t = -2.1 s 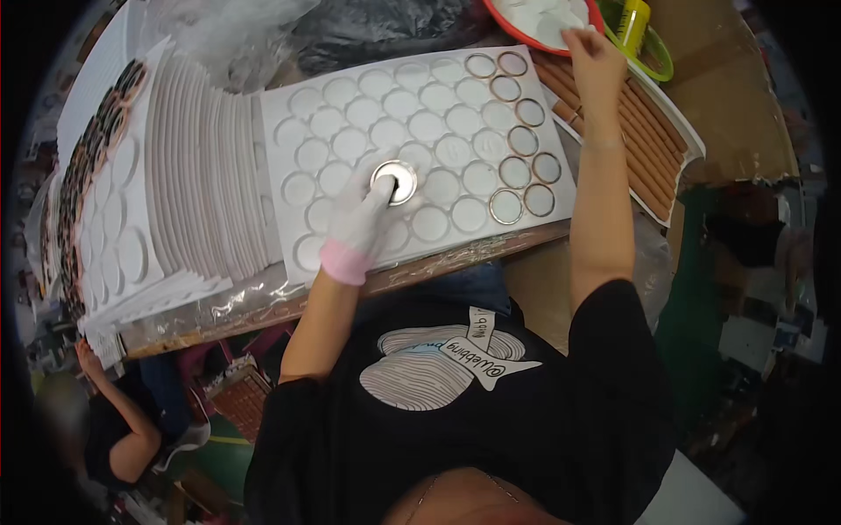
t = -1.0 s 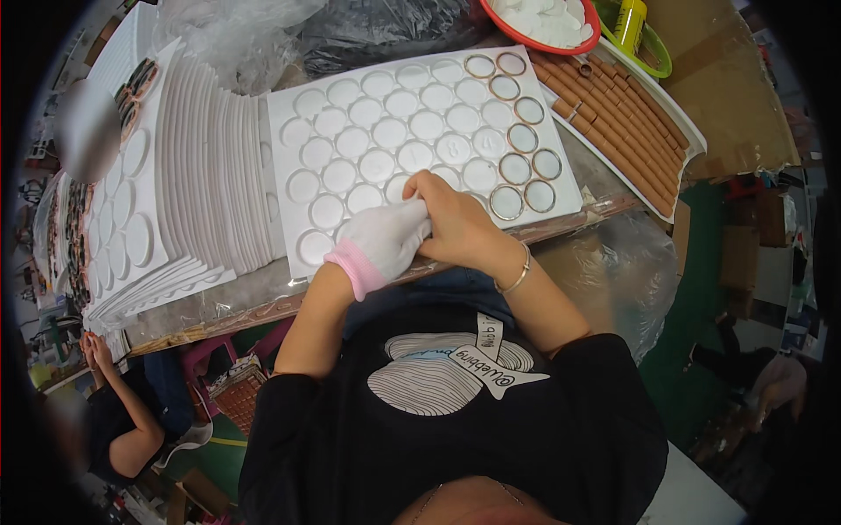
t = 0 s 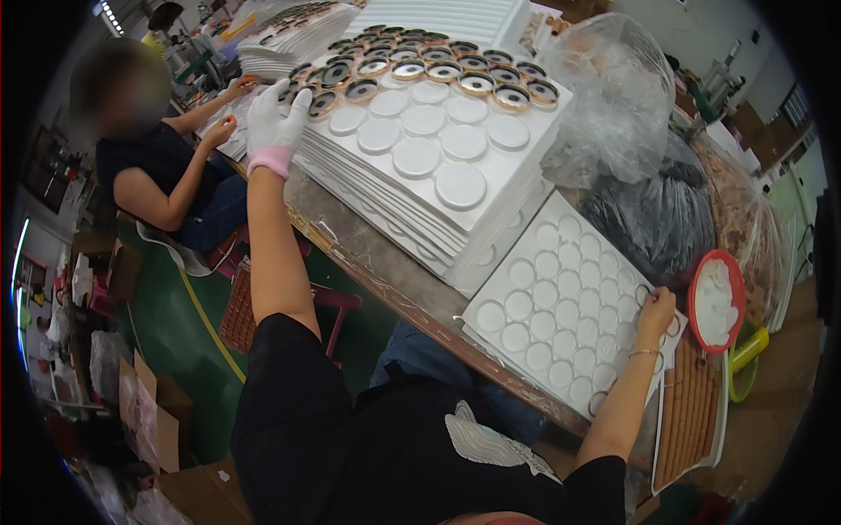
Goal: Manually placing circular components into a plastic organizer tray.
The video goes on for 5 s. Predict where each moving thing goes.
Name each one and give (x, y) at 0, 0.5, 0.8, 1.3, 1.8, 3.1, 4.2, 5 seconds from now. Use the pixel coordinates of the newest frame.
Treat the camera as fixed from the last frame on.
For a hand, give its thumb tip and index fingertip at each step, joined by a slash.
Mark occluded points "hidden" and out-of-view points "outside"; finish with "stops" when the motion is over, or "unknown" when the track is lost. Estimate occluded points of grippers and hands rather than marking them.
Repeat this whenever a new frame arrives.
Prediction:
rose-gold metal cap: hidden (309, 100) (319, 110) (497, 280) (559, 333) (641, 317) stops
rose-gold metal cap: hidden hidden hidden hidden hidden (300, 103) (536, 331) (563, 346)
left hand: (296, 91)/(281, 81) (303, 100)/(316, 74) (309, 116)/(336, 96) (503, 294)/(509, 224) (549, 310)/(566, 312) (283, 84)/(275, 66) (545, 332)/(555, 336) (560, 331)/(565, 336)
right hand: (651, 295)/(654, 294) (707, 319)/(710, 320) (699, 299)/(708, 304) (673, 331)/(672, 332) (557, 331)/(562, 341) (641, 316)/(648, 316) (715, 318)/(719, 315) (564, 336)/(575, 345)

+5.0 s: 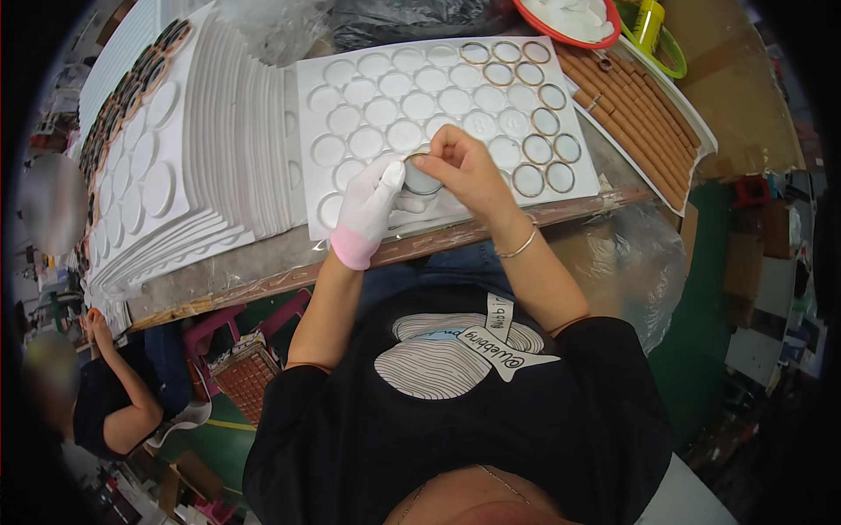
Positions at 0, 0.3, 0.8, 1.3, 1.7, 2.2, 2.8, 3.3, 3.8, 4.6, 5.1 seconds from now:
rose-gold metal cap: (422, 173) (440, 155) (532, 89) (518, 98) stops
rose-gold metal cap: hidden hidden hidden hidden (97, 133) (58, 223) (435, 133) (443, 158) (524, 117) (510, 118) (510, 118)
rose-gold metal cap: hidden hidden hidden hidden hidden hidden hidden hidden hidden (123, 94) (158, 118)
left hand: (401, 165)/(422, 161) (403, 169)/(404, 153) (70, 193)/(62, 181) (110, 127)/(104, 116) (98, 134)/(90, 125) (46, 218)/(48, 195) (410, 129)/(430, 121) (424, 161)/(435, 149) (252, 181)/(250, 152) (137, 85)/(132, 86) (139, 113)/(137, 74)
right hand: (414, 164)/(437, 160) (434, 166)/(445, 152) (531, 89)/(545, 78) (522, 97)/(540, 83) (524, 92)/(537, 88) (550, 20)/(564, 22) (521, 69)/(530, 71) (433, 160)/(459, 153) (525, 120)/(532, 109) (561, 57)/(569, 59) (572, 23)/(578, 23)

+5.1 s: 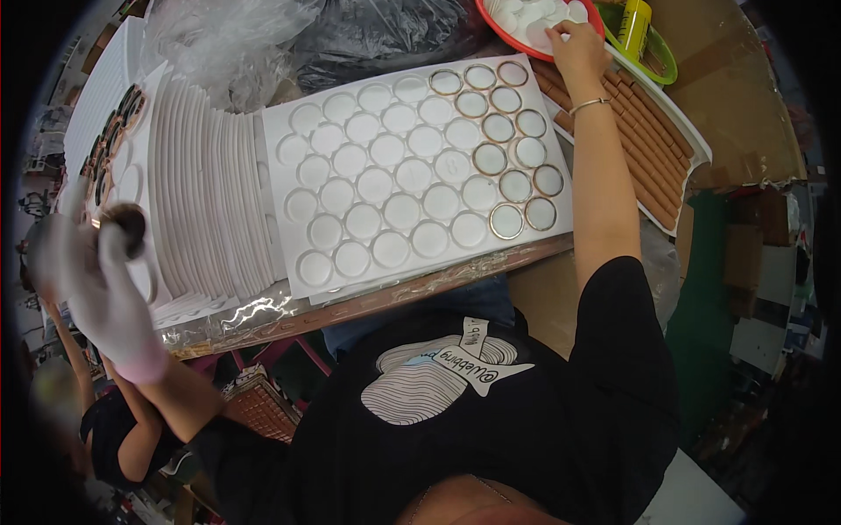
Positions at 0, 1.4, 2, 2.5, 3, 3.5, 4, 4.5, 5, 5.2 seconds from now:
rose-gold metal cap: (122, 230) (381, 221) (481, 186) (474, 185) (473, 195) stops
rose-gold metal cap: hidden hidden hidden hidden (85, 184) (344, 242) (371, 227) (379, 227) (367, 282) (354, 298)
left hand: (103, 227)/(91, 186) (364, 215)/(380, 194) (339, 274)/(331, 231) (86, 198)/(81, 184) (78, 194)/(72, 184) (337, 237)/(347, 212) (359, 217)/(378, 193) (366, 221)/(384, 208) (372, 254)/(370, 249) (339, 303)/(342, 289)
right hand: (548, 34)/(555, 34) (393, 210)/(409, 207) (489, 183)/(495, 171) (479, 184)/(481, 164) (462, 181)/(469, 173) (417, 189)/(431, 176) (391, 214)/(414, 222) (388, 219)/(428, 223) (393, 260)/(400, 254) (385, 282)/(383, 265)

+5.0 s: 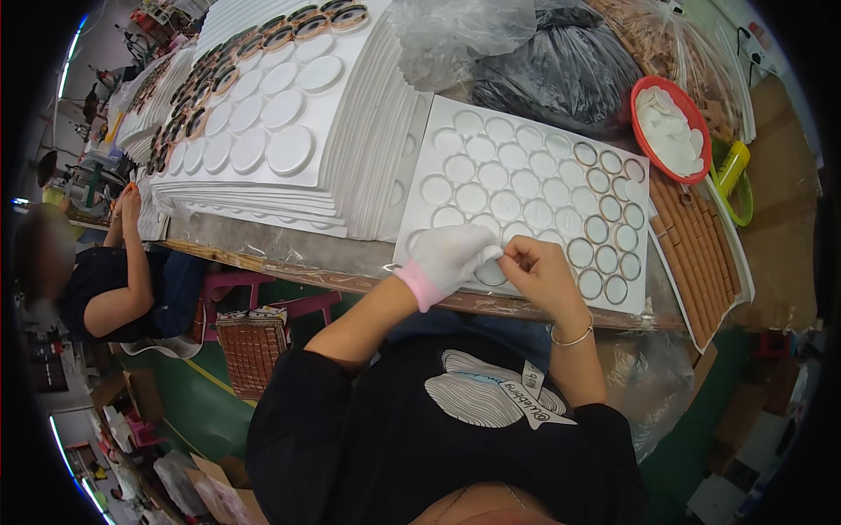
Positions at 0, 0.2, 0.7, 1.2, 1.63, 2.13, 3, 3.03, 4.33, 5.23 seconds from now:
rose-gold metal cap: (490, 269) (480, 274) (589, 198) (583, 195) stops
rose-gold metal cap: hidden hidden (342, 14) (301, 8) (469, 241) (493, 225) (306, 49) stops
bunch of white liner discs: hidden hidden hidden hidden hidden hidden hidden hidden (238, 132) (255, 69)
left hand: (492, 253)/(490, 250) (454, 275)/(463, 266) (335, 11)/outside (304, 9)/outside (476, 241)/(480, 224) (487, 222)/(497, 206) (293, 58)/(289, 56) (285, 58)/(281, 56) (241, 109)/(276, 110) (258, 59)/(278, 54)
right hand: (503, 267)/(510, 266) (488, 282)/(493, 268) (588, 205)/(600, 195) (631, 152)/(637, 153) (666, 159)/(678, 154) (665, 150)/(674, 148) (664, 165)/(673, 170) (669, 164)/(678, 170) (342, 57)/(355, 66) (335, 32)/(347, 35)

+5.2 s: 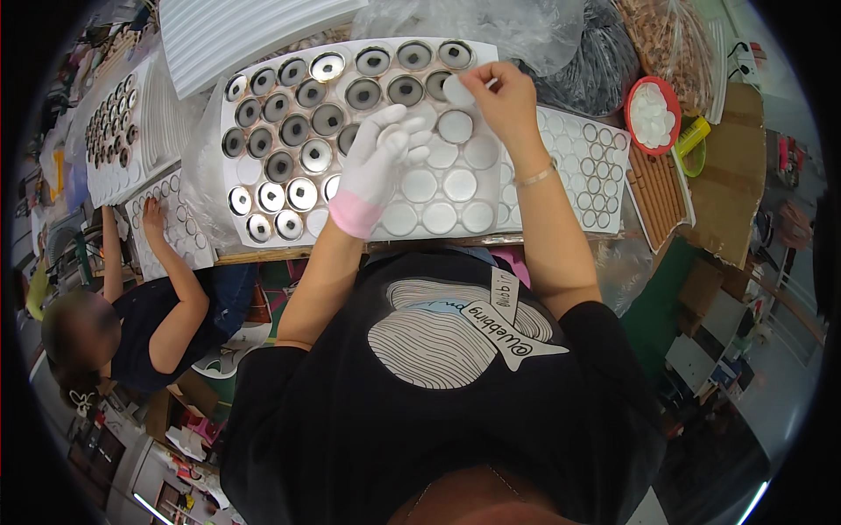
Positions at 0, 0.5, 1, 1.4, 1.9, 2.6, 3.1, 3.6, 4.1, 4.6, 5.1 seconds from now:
bunch of white liner discs: (398, 139) (408, 133) (388, 126) (412, 118) (365, 123) (348, 125) (349, 121) (345, 124) (292, 159) (343, 169) hidden
left hand: (412, 138)/(407, 114) (413, 131)/(403, 120) (392, 115)/(394, 95) (406, 122)/(392, 109) (364, 119)/(361, 102) (340, 122)/(340, 104) (345, 126)/(336, 114) (332, 129)/(318, 119) (289, 152)/(281, 128) (364, 175)/(327, 131) (318, 157)/(301, 131)
right hand: (455, 87)/(462, 87) (439, 88)/(454, 83) (460, 51)/(472, 52) (424, 86)/(439, 83) (407, 56)/(418, 51) (410, 100)/(427, 94) (379, 95)/(394, 89) (358, 95)/(373, 81) (369, 141)/(378, 134) (353, 162)/(362, 153) (341, 108)/(352, 102)

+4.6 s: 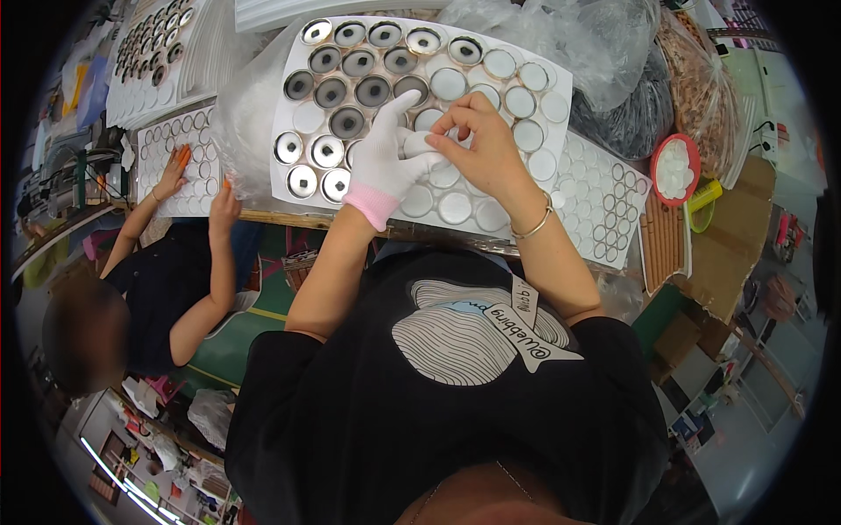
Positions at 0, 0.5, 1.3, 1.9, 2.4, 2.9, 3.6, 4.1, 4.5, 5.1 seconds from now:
rose-gold metal cap: (527, 135) (527, 135) (527, 135) (527, 135) (558, 157) (596, 186) (597, 182) stops
rose-gold metal cap: (534, 76) (534, 76) (534, 76) (534, 76) (514, 69) (598, 156) (588, 160) hidden hidden hidden
rose-gold metal cap: (499, 63) (499, 63) (499, 63) (499, 63) (499, 63) (499, 63) (499, 63) (499, 63) (488, 62) (515, 105)
rose-gold metal cap: (484, 97) (484, 97) (484, 97) (484, 97) (484, 97) (484, 97) (484, 97) (484, 97) (485, 95) (434, 77)
left hand: (439, 155)/(411, 101) (389, 125)/(381, 93) (422, 152)/(419, 115) (456, 115)/(459, 91) (514, 71)/(517, 50) (610, 150)/(602, 149) (597, 172)/(592, 158) (469, 58)/(474, 26) (470, 101)/(468, 76) (431, 70)/(431, 63)
right hand: (431, 139)/(440, 133) (424, 85)/(434, 83) (449, 144)/(450, 128) (522, 135)/(542, 126) (564, 159)/(574, 157) (596, 185)/(600, 186) (583, 171)/(594, 160) (585, 132)/(593, 127) (477, 67)/(493, 57) (509, 110)/(519, 98)

